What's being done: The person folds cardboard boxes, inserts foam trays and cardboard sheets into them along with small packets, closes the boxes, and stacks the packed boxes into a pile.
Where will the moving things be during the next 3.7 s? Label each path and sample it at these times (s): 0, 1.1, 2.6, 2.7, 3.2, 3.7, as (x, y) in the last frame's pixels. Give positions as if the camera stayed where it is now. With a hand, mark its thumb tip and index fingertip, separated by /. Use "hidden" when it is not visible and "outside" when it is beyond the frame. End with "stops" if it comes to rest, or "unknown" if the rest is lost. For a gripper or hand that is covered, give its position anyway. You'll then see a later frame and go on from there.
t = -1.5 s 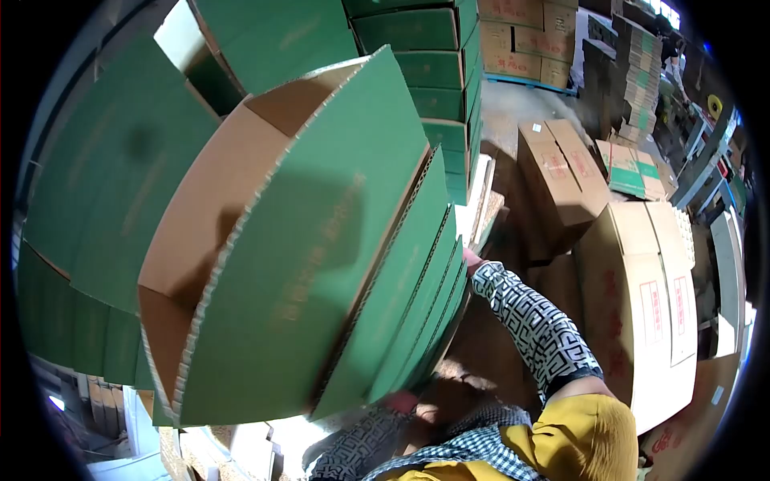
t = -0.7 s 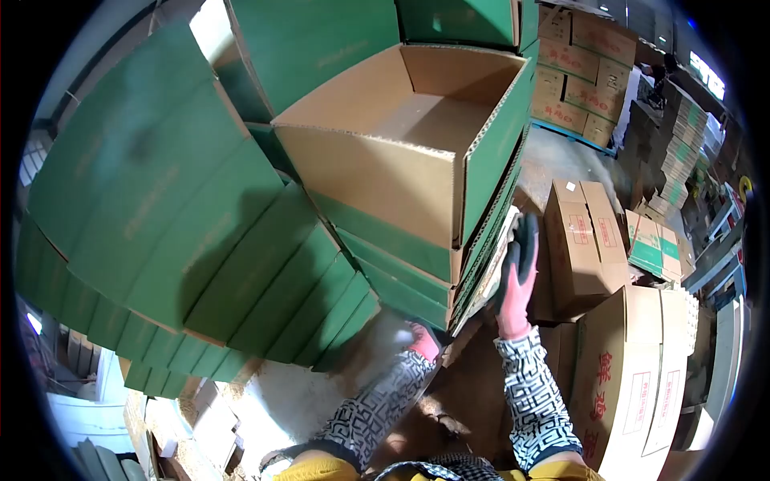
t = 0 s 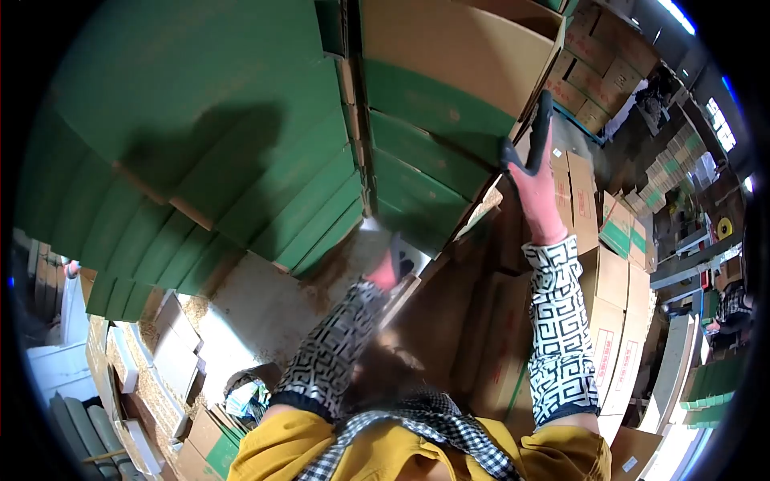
stack of green cardboard boxes: (439, 132) (424, 168) stops
green and brown cardboard box: (207, 447) (207, 447) outside (157, 471) (187, 474) (188, 462)
left hand: (415, 251)/(404, 235) (178, 452)/(169, 447) outside outside outside/(168, 478) (164, 463)/(159, 453)
right hand: (497, 149)/(542, 102) (299, 379)/(281, 348) (151, 465)/(146, 451) (142, 449)/(135, 430) outside outside

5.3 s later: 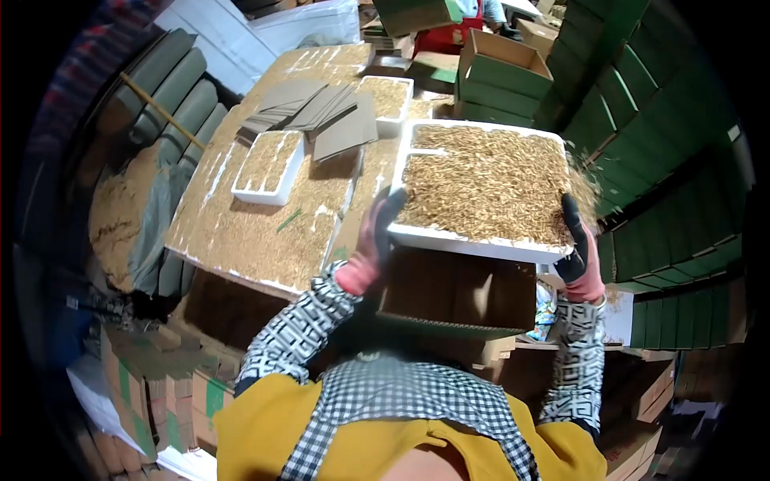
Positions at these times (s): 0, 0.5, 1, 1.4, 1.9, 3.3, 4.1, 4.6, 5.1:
green and brown cardboard box: (457, 292) (457, 292) (457, 292) (457, 292) (457, 292) (457, 292) (461, 269) (445, 268) (590, 222)
white foam tray of husks: (484, 189) (473, 257) (444, 271) (455, 271) (455, 271) hidden hidden hidden hidden
thin cardboard sheet: (346, 130) (346, 130) (351, 132) (339, 156) (370, 164) (465, 263) (442, 270) (442, 270) (575, 214)
left hand: (377, 197)/(398, 192) (386, 228)/(398, 217) (335, 149)/(324, 142) (308, 181)/(300, 172) (320, 204)/(303, 188) (412, 298)/(430, 290) (431, 310)/(435, 296) (404, 270)/(390, 247) (475, 241)/(471, 228)
right hand: (554, 236)/(565, 200) (542, 299)/(537, 279) (505, 277)/(524, 252) (546, 308)/(562, 295) (551, 316)/(558, 303) (557, 303)/(569, 287) (495, 281)/(487, 265) (488, 279)/(515, 251) (619, 241)/(617, 232)

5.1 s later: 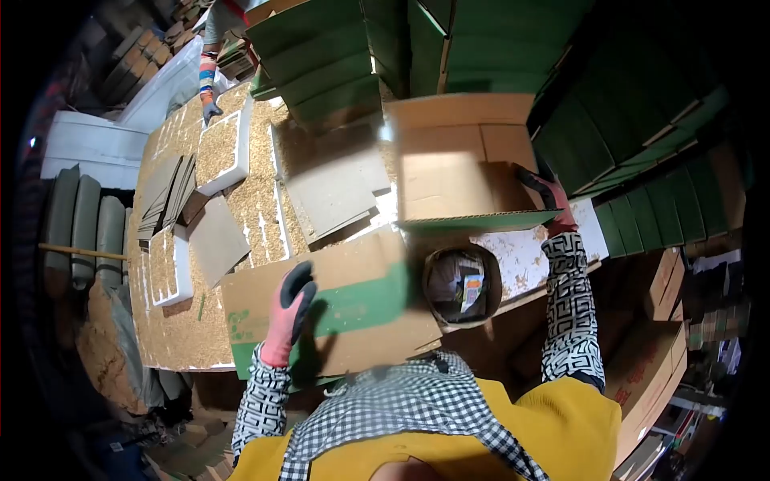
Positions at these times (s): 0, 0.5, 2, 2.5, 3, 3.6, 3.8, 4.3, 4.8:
green and brown cardboard box: (469, 168) (474, 195) stops
green and brown cardboard box: (331, 307) (332, 309) (328, 314) (305, 308) (331, 295) (322, 307) (326, 305) (320, 313) (320, 313)
white foam tray of husks: (170, 265) (170, 265) (170, 265) (170, 265) (170, 265) (179, 274) (175, 261) (320, 287) (310, 317)
thin cardboard sheet: (443, 171) (471, 199) stops
left hand: (306, 288)/(305, 268) (237, 309)/(219, 308) (286, 396)/(285, 368) (206, 368)/(224, 332) (201, 308)/(206, 304) (175, 309)/(183, 305) (163, 328)/(166, 317) (226, 306)/(216, 288) (220, 254)/(210, 263)
right hand: (520, 176)/(517, 162) (483, 229)/(483, 213) (314, 278)/(293, 220) (366, 302)/(342, 265) (325, 285)/(305, 237) (311, 284)/(296, 245) (301, 278)/(296, 243) (391, 302)/(374, 278) (340, 324)/(365, 283)

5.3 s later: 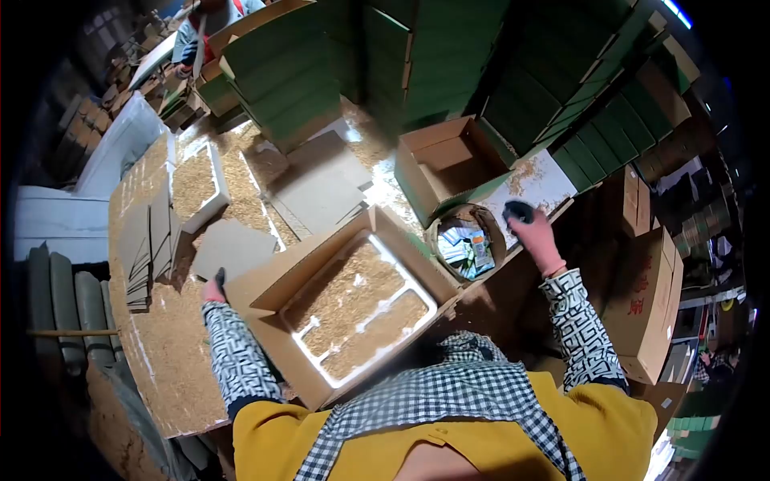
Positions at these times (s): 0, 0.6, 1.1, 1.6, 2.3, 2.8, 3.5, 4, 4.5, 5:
green and brown cardboard box: (346, 307) (346, 307) (346, 307) (346, 307) (501, 112) (443, 148) (457, 141) stops
green and brown cardboard box: (252, 337) (252, 337) (252, 337) (252, 337) (252, 337) (328, 295) (302, 270) (309, 265) (351, 308) (365, 290)
thin cardboard sheet: (233, 250) (170, 225) (329, 318) (360, 330) (512, 100) (440, 147) hidden hidden hidden hidden
left hand: (222, 271)/(214, 277) (150, 271)/(140, 257) (361, 358)/(360, 352) (299, 387)/(302, 370) (431, 207)/(415, 188) (441, 226)/(427, 202) (190, 300)/(194, 284) (269, 343)/(254, 300) (281, 370)/(283, 343) (278, 348)/(259, 340)
right hand: (505, 218)/(508, 205) (488, 232)/(476, 218) (409, 243)/(390, 215) (425, 269)/(419, 255) (553, 114)/(547, 99) (504, 132)/(497, 133) (386, 179)/(402, 165) (400, 228)/(422, 177) (455, 307)/(424, 303) (374, 223)/(361, 180)

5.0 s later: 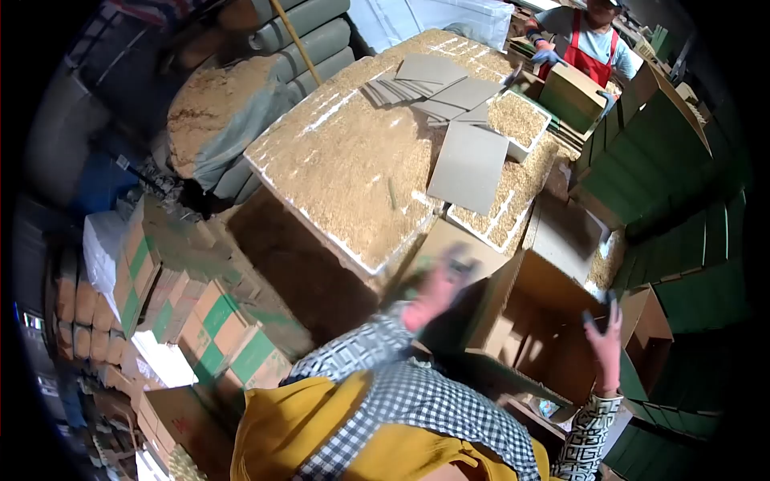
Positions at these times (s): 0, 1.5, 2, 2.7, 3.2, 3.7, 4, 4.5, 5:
green and brown cardboard box: (535, 331) (494, 307) (494, 307) (494, 307) (515, 307) (499, 301) (597, 324) (650, 347) (652, 339)
green and brown cardboard box: (439, 271) (439, 271) (439, 271) (439, 271) (439, 271) (439, 271) (439, 271) (439, 271) (476, 302)
white foam tray of husks: (379, 228) (567, 338) (517, 313) (517, 313) hidden hidden hidden hidden hidden
thin cardboard sheet: (467, 167) (467, 167) (467, 143) (553, 187) (531, 310) (508, 307) (622, 323) (654, 350) hidden
left hand: (460, 272)/(452, 249) (512, 231)/(520, 217) (443, 151)/(439, 138) (498, 236)/(507, 217) (505, 343)/(521, 316) (485, 280)/(477, 246) (571, 258)/(580, 260) (596, 373)/(613, 347) (447, 227)/(434, 222)
right hand: (594, 318)/(616, 293) (600, 395)/(610, 374) (582, 368)/(601, 361) (604, 399)/(613, 393) (537, 355)/(540, 333) (528, 343)/(555, 333) (633, 398)/(646, 378) (660, 393)/(661, 383) (571, 341)/(586, 337)

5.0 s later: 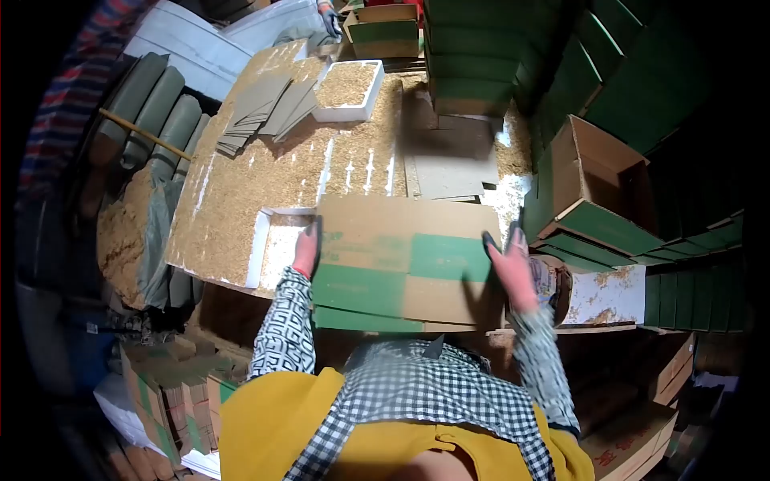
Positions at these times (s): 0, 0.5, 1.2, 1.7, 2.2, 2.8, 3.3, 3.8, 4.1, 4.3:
green and brown cardboard box: (407, 262) (376, 215) (405, 259) (445, 290) (410, 249) (379, 250) (375, 254) (340, 275) stops
white foam tray of husks: (295, 174) (295, 174) (295, 174) (295, 174) (295, 174) (295, 176) (286, 149) (444, 240) (389, 273) (389, 276)
left hand: (321, 221)/(314, 223) (265, 208)/(278, 198) (278, 256)/(297, 221) (415, 360)/(413, 327) (333, 278)/(334, 238) (294, 202)/(280, 215) (249, 188)/(264, 177) (331, 234)/(331, 214) (297, 220)/(308, 217) (391, 162)/(387, 164)
right hand: (494, 248)/(517, 233) (546, 177)/(532, 172) (555, 205)/(571, 182) (471, 248)/(484, 184) (522, 198)/(487, 194) (441, 234)/(448, 190) (430, 217)/(436, 183) (512, 264)/(512, 234) (453, 285)/(476, 256) (440, 290)/(473, 264)

